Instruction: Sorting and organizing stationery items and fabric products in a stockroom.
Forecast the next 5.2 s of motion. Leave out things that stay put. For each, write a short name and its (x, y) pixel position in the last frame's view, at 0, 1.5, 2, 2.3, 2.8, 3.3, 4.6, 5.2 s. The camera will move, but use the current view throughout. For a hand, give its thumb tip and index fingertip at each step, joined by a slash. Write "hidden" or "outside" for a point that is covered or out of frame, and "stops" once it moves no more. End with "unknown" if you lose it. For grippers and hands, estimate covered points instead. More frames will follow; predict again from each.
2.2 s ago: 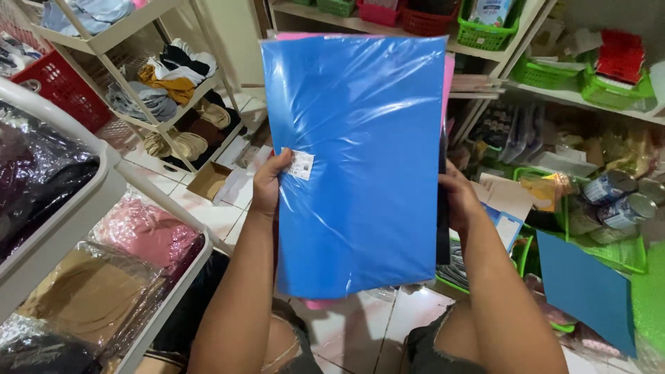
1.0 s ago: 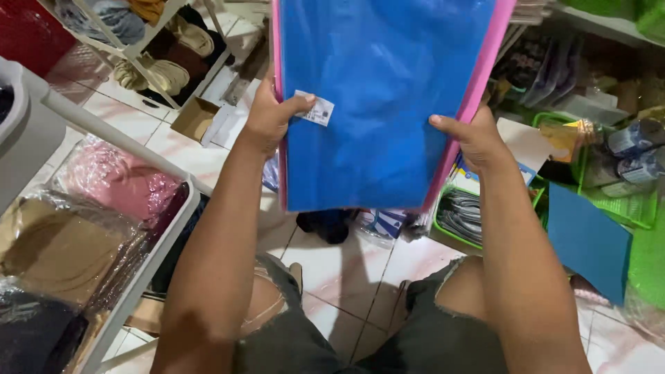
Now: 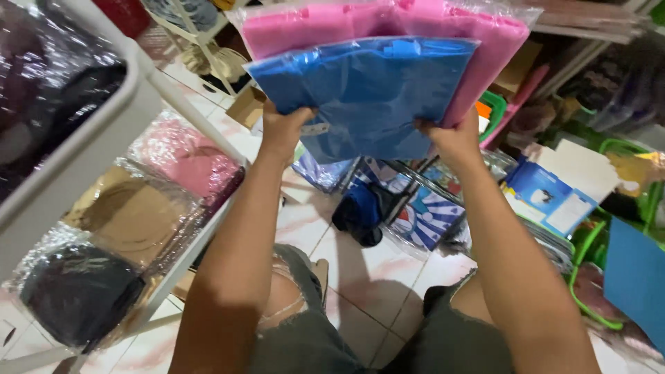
blue plastic-wrapped pack: (364, 100) (326, 92) (302, 131) (306, 131) (341, 117) (352, 109) (444, 110) (402, 57)
pink plastic-wrapped pack: (400, 26) (278, 126) (273, 135) (272, 123) outside outside outside outside
blue and grey cloth: (359, 211) (359, 211) (359, 211) (360, 214) (356, 73) (419, 99) (554, 47) (463, 217)
left hand: (314, 112)/(306, 93) (311, 100)/(287, 78) (287, 122)/(268, 121) (291, 120)/(275, 118) (316, 108)/(297, 89) (356, 105)/(343, 84) (437, 117)/(435, 88) (380, 70)/(381, 51)
right hand: (418, 125)/(432, 95) (386, 171)/(402, 163) (369, 233)/(370, 218) (367, 199)/(378, 194) (344, 136)/(346, 92) (377, 138)/(388, 105) (499, 92)/(523, 65) (484, 200)/(482, 195)

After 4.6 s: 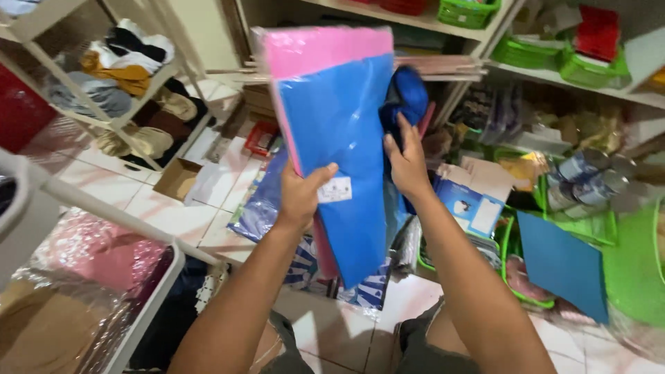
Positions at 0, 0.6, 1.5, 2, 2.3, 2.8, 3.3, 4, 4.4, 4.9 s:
blue plastic-wrapped pack: (341, 161) (293, 122) (354, 156) (348, 158) (327, 148) (410, 117) outside outside outside outside
pink plastic-wrapped pack: (317, 52) (198, 61) (297, 51) (298, 235) (283, 230) (305, 190) (414, 130) (599, 193) (599, 192) (595, 187)
blue and grey cloth: (405, 104) (388, 243) (367, 290) stops
left hand: (336, 168)/(330, 144) (279, 138)/(279, 121) (311, 143)/(322, 139) (295, 153)/(301, 152) (261, 156)/(276, 161) (309, 170)/(304, 155) (404, 152)/(384, 130) (592, 197)/(577, 180) (591, 196)/(575, 181) (588, 193)/(575, 175)
right hand: (387, 137)/(400, 113) (407, 225)/(406, 220) (428, 187)/(428, 169) (398, 171)/(406, 157) (371, 165)/(380, 153) (467, 152)/(484, 141) outside outside outside outside

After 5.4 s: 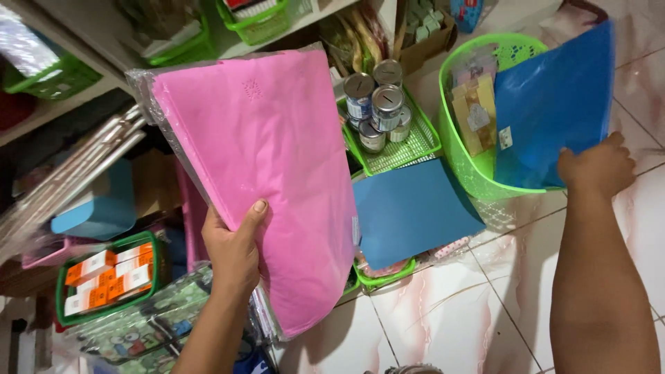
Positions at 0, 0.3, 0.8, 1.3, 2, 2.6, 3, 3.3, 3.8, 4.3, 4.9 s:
blue plastic-wrapped pack: (553, 114) (521, 126) stops
pink plastic-wrapped pack: (272, 182) (199, 206) (31, 352) outside outside outside (29, 292) (113, 304) (103, 285) outside outside
blue and grey cloth: (249, 364) (249, 364) (249, 364) (249, 364) (240, 359) (157, 272) (13, 359) (204, 201) (60, 209) (82, 304) (61, 362)
left hand: (261, 204)/(244, 189) (180, 241)/(163, 222) outside outside outside outside (85, 364)/(54, 338) (131, 369)/(102, 334) (125, 348)/(95, 317) (41, 328)/(15, 313) outside
right hand: (563, 152)/(615, 141) (429, 148)/(448, 130) (124, 269)/(130, 244) (176, 342)/(204, 314) (243, 331)/(252, 309) (207, 262)/(233, 258) (94, 295)/(79, 271) (229, 169)/(262, 157) (153, 181)/(127, 153) (135, 253)/(134, 229) (123, 300)/(108, 282)

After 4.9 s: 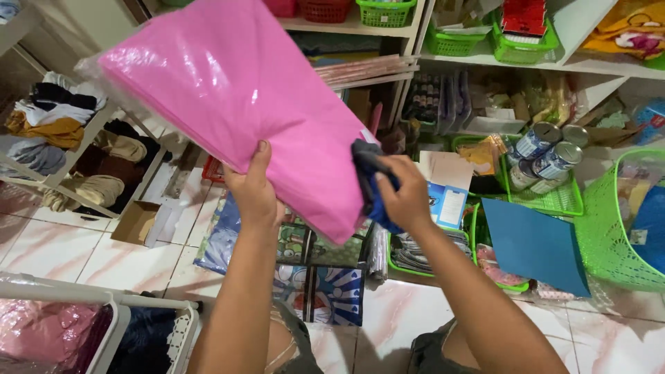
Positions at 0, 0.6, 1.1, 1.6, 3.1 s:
pink plastic-wrapped pack: (255, 114) (419, 154) (378, 135) (292, 123) (426, 160)
blue and grey cloth: (374, 185) (451, 190) (403, 140) (387, 176) (430, 309)
left hand: (263, 144)/(244, 128) (388, 213)/(384, 177) (359, 188)/(355, 158) (295, 151)/(273, 131) (380, 163)/(368, 149)
right hand: (380, 176)/(379, 159) (484, 134)/(488, 126) (379, 182)/(384, 156) (386, 193)/(379, 169) (497, 166)/(503, 162)

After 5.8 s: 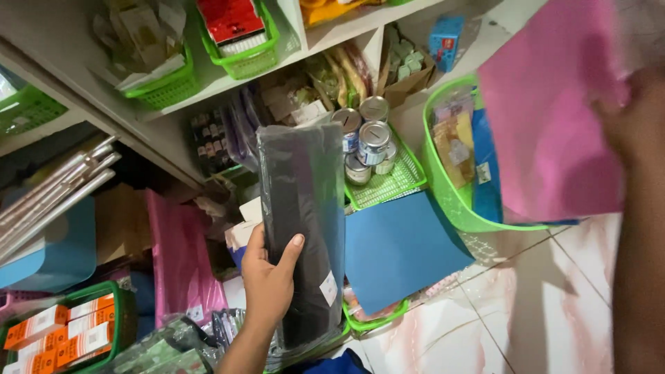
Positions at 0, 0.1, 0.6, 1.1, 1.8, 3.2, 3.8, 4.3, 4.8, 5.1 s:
pink plastic-wrapped pack: hidden (533, 126) (527, 145) (502, 185) stops
black plastic-wrapped pack: (303, 234) (301, 238) (277, 270) (70, 370) outside outside outside outside outside outside
blue and grey cloth: (335, 365) (335, 365) (335, 365) (335, 365) (335, 365) (198, 259) outside (192, 343) (140, 371) outside
left hand: (298, 237)/(289, 220) (299, 241)/(290, 223) (265, 264)/(256, 248) outside/(35, 365) outside outside outside outside outside outside

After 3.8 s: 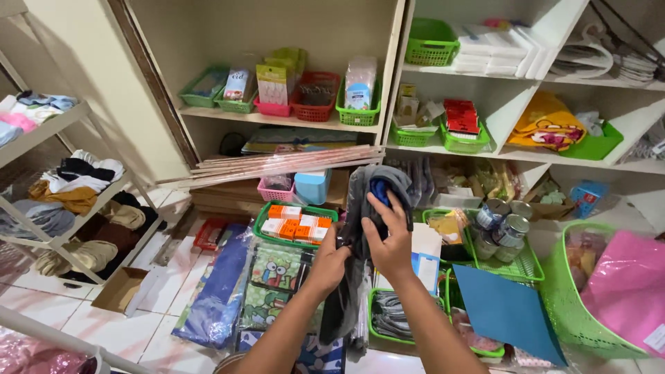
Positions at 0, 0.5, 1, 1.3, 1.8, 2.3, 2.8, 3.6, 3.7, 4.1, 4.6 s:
black plastic-wrapped pack: (348, 260) (318, 216) (328, 220) (355, 216) (311, 195) (382, 218) (289, 177) (269, 181) (255, 181) (190, 203) (263, 197)
blue and grey cloth: (381, 203) (378, 248) (371, 234) (366, 224) (356, 204) (424, 169) (397, 256) (374, 229) (366, 222) (338, 222) (361, 236)
left hand: (350, 249)/(350, 224) (301, 215)/(300, 191) (269, 211)/(276, 192) (311, 215)/(290, 202) (328, 207)/(330, 200) (370, 238)/(372, 225) (291, 191)/(295, 179) (271, 191)/(274, 179) (256, 193)/(262, 183) (196, 212)/(205, 204) (258, 205)/(262, 195)
right hand: (367, 219)/(373, 196) (380, 230)/(376, 220) (394, 224)/(375, 232) (377, 238)/(373, 227) (345, 252)/(347, 221) (407, 198)/(412, 174) (404, 243)/(393, 235) (387, 214)/(383, 204) (379, 208)/(378, 197) (347, 230)/(351, 216) (363, 218)/(360, 226)

